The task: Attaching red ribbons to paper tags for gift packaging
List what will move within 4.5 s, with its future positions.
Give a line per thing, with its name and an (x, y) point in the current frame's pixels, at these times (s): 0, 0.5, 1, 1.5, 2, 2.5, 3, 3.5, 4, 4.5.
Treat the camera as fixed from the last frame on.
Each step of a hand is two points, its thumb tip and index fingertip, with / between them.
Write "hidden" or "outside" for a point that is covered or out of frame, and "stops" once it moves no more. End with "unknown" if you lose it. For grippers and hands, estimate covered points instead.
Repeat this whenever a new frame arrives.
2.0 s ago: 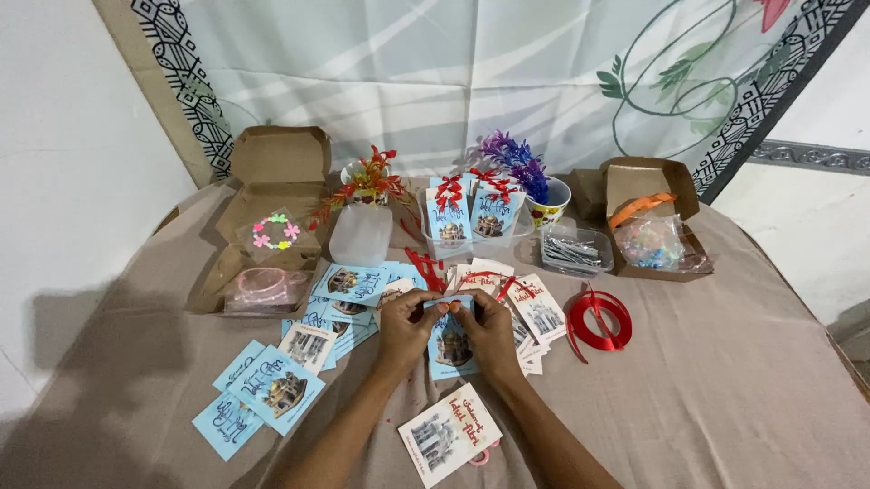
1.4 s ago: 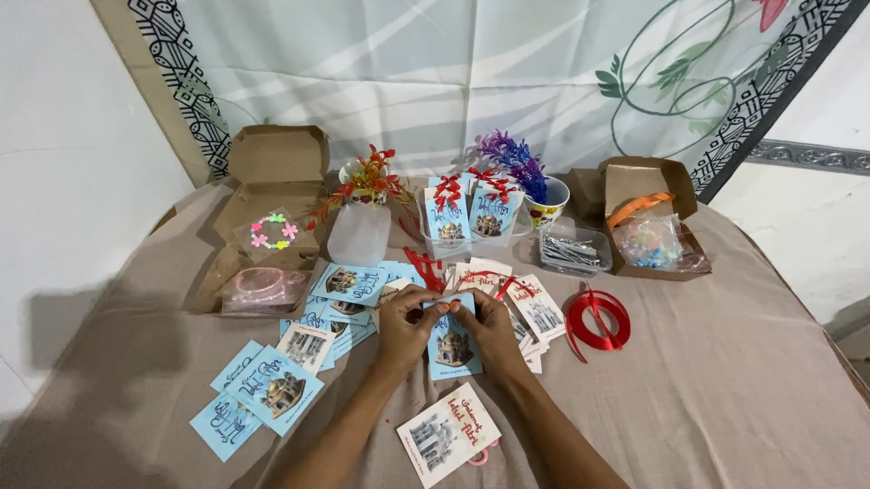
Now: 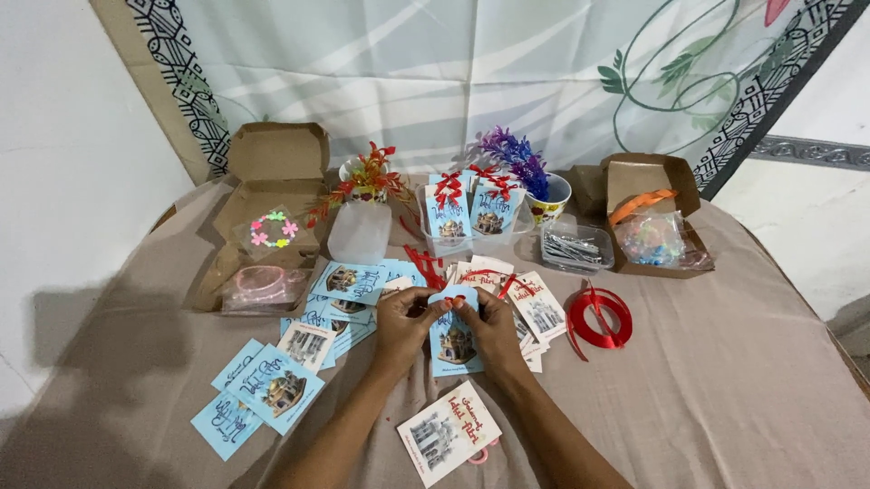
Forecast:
right hand: (449, 303)/(446, 303) (464, 294)/(463, 277) (456, 297)/(460, 277) (461, 300)/(468, 272) (466, 300)/(461, 285) (467, 295)/(461, 292) (470, 295)/(464, 290) (470, 296)/(468, 292) (464, 294)/(462, 295) (457, 298)/(460, 294)

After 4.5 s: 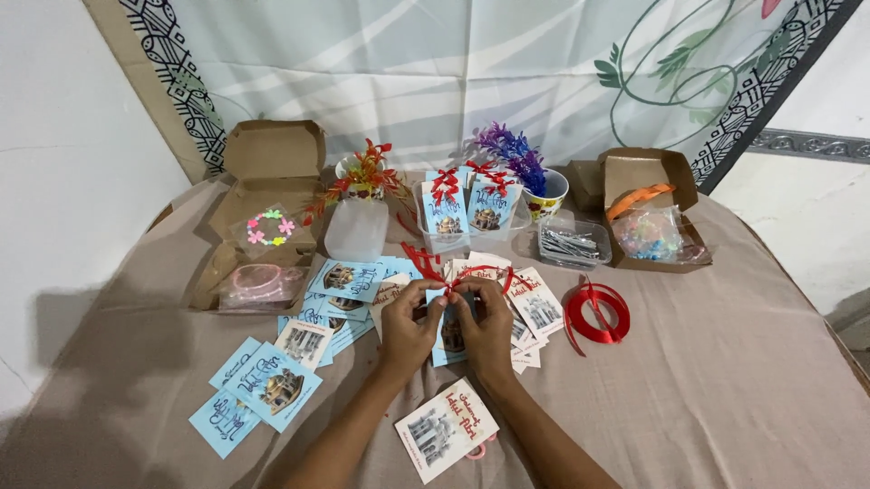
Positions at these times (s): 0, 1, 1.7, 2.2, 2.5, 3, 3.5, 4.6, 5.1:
right hand: (454, 295)/(457, 291) (448, 301)/(446, 299) (448, 304)/(447, 302) (459, 297)/(451, 286) (463, 296)/(455, 292) (467, 294)/(456, 300) (471, 290)/(464, 281) (447, 298)/(452, 292) (447, 303)/(460, 287)

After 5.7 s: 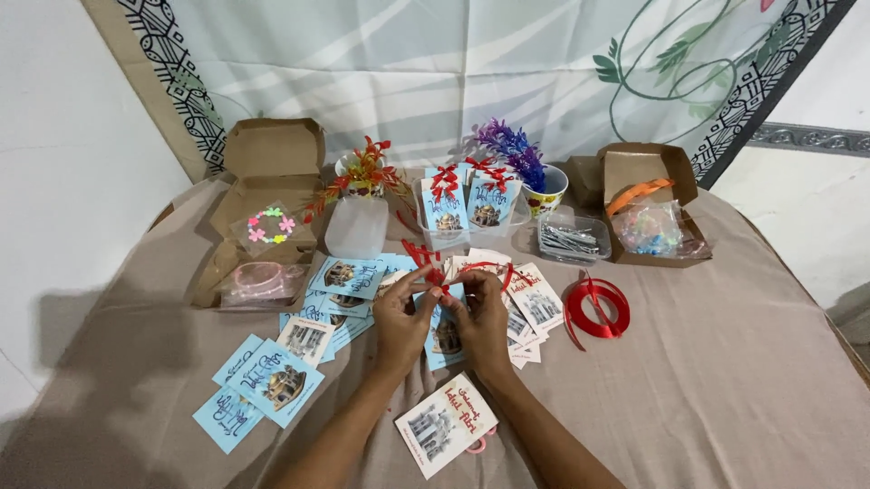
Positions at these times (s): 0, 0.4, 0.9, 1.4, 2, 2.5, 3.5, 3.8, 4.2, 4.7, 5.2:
blue paper tag with red bow: (444, 329) (447, 314) (443, 303) (441, 287) (450, 283) (448, 270) (462, 213) (463, 215) (449, 207) (459, 214) (472, 222)
left hand: (436, 287)/(430, 264) (430, 282)/(413, 250) (425, 283)/(424, 271) (427, 280)/(430, 290) (432, 282)/(433, 292) (434, 285)/(432, 298) (435, 283)/(434, 295) (435, 282)/(433, 297) (435, 283)/(434, 298) (431, 283)/(436, 293) (436, 292)/(439, 281)
right hand: (448, 296)/(464, 277) (467, 292)/(476, 271) (459, 291)/(460, 280) (461, 286)/(462, 284) (471, 288)/(469, 290) (464, 284)/(472, 283) (466, 223)/(481, 213) (466, 228)/(486, 212) (453, 220)/(472, 210) (483, 209)/(480, 209) (511, 255)/(506, 247)

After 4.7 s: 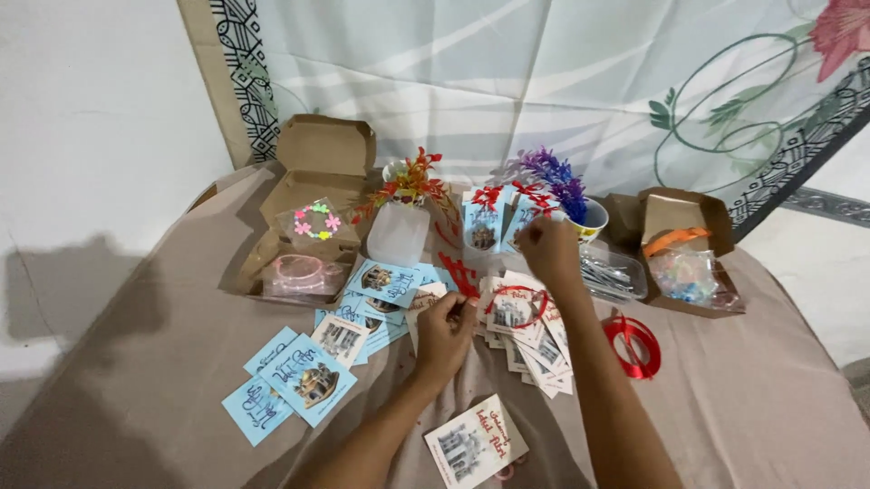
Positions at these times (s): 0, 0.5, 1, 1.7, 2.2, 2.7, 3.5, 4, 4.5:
blue paper tag with red bow: (499, 236) (515, 246) (509, 242) (490, 227) (490, 229) (492, 237) stops
short red ribbon piece: (508, 288) (508, 288) (508, 288) (508, 288) (508, 288) (508, 288) (483, 298) (484, 303) (485, 294)
left hand: (472, 302)/(475, 312) (476, 311)/(481, 301) (472, 310)/(476, 301) (471, 309)/(480, 304) (470, 310)/(479, 305) (471, 311)/(480, 305) (489, 311)/(485, 300) (478, 313)/(483, 314) (467, 292)/(468, 316)
right hand: (524, 234)/(520, 235) (550, 284)/(547, 276) (532, 237)/(528, 228) (522, 242)/(503, 232) (507, 223)/(506, 211) (524, 261)/(520, 256) (496, 299)/(492, 303) (509, 297)/(507, 303) (524, 295)/(520, 305)

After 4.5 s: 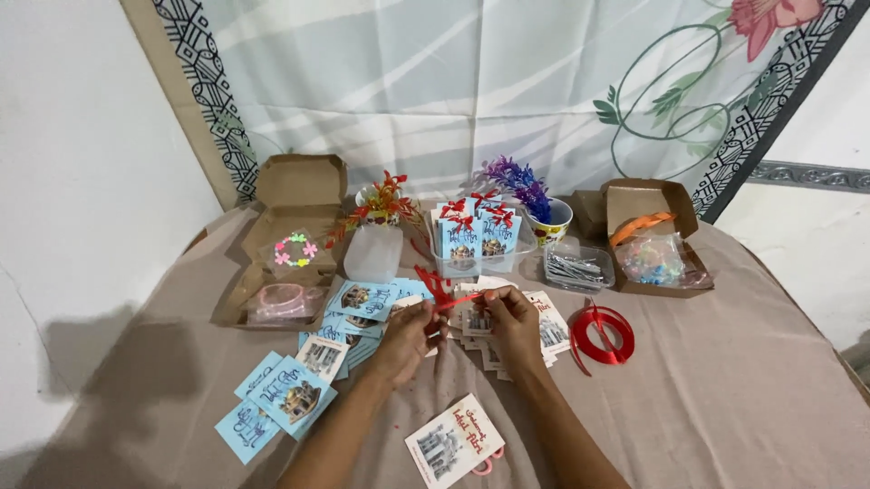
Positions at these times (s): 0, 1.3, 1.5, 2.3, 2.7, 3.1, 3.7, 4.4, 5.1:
short red ribbon piece: (462, 300) (453, 312) stops
left hand: (431, 298)/(437, 320) (440, 306)/(445, 307) (443, 308)/(448, 308) (447, 310)/(446, 307) (452, 315)/(445, 306) (446, 312)/(438, 307) (446, 312)/(434, 306) (453, 318)/(450, 304) (455, 316)/(449, 303)
right hand: (490, 295)/(487, 305) (458, 310)/(455, 310) (460, 313)/(457, 309) (459, 317)/(458, 304) (458, 315)/(454, 309) (454, 316)/(452, 313) (451, 317)/(450, 316) (453, 319)/(452, 307) (453, 320)/(454, 314)

